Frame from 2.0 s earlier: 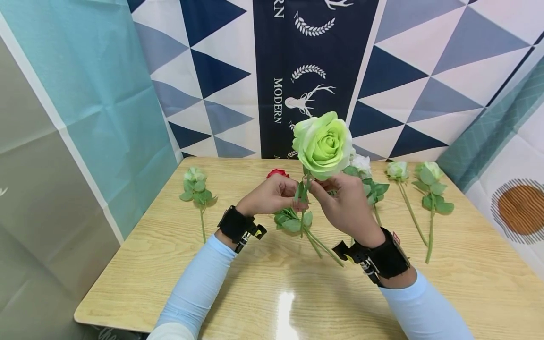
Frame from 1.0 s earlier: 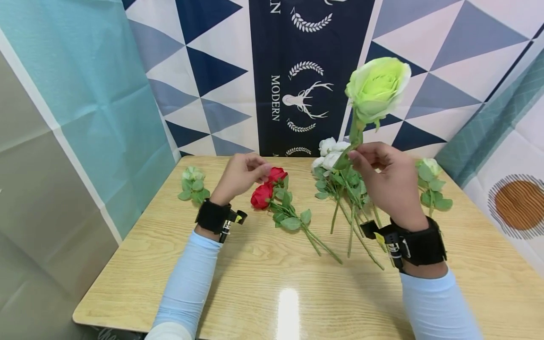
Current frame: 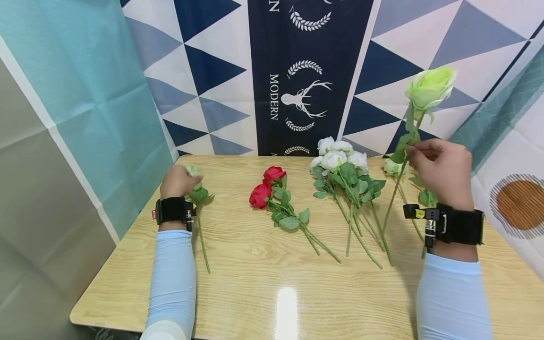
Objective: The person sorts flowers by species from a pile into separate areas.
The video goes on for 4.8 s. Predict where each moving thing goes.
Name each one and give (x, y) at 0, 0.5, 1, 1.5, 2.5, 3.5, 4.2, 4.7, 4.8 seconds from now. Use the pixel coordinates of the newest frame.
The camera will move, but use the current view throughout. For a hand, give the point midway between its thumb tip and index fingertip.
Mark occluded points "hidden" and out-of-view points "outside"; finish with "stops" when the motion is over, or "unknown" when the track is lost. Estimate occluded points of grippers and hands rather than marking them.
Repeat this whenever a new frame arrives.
light green rose: (412, 134) (422, 153) (416, 169) (412, 178) (410, 186) stops
light green rose: (198, 195) (198, 195) (198, 195) (198, 195) (199, 188) (197, 175) (206, 149) (232, 136) (244, 138)
left hand: (205, 182) (205, 194) (206, 198) (205, 201) (206, 204) (199, 189) (213, 166) (246, 155) (255, 157)
right hand: (418, 148) (435, 161) (436, 179) (431, 197) (426, 203) (438, 174) (417, 154) (385, 152) (379, 152)

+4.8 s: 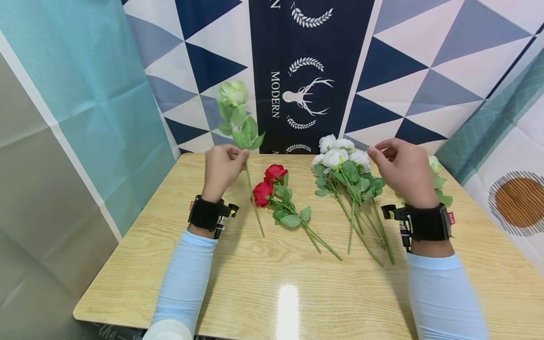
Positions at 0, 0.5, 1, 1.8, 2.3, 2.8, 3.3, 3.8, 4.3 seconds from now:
light green rose: (243, 137) (282, 149) (312, 159) (321, 157) (318, 165) (310, 177) (313, 175) (364, 140) (435, 133)
left hand: (256, 155) (294, 169) (320, 190) (319, 196) (302, 197) (287, 205) (291, 205) (296, 195) (289, 187)
right hand: (381, 150) (346, 157) (322, 166) (325, 172) (314, 175) (309, 182) (312, 179) (367, 152) (440, 139)

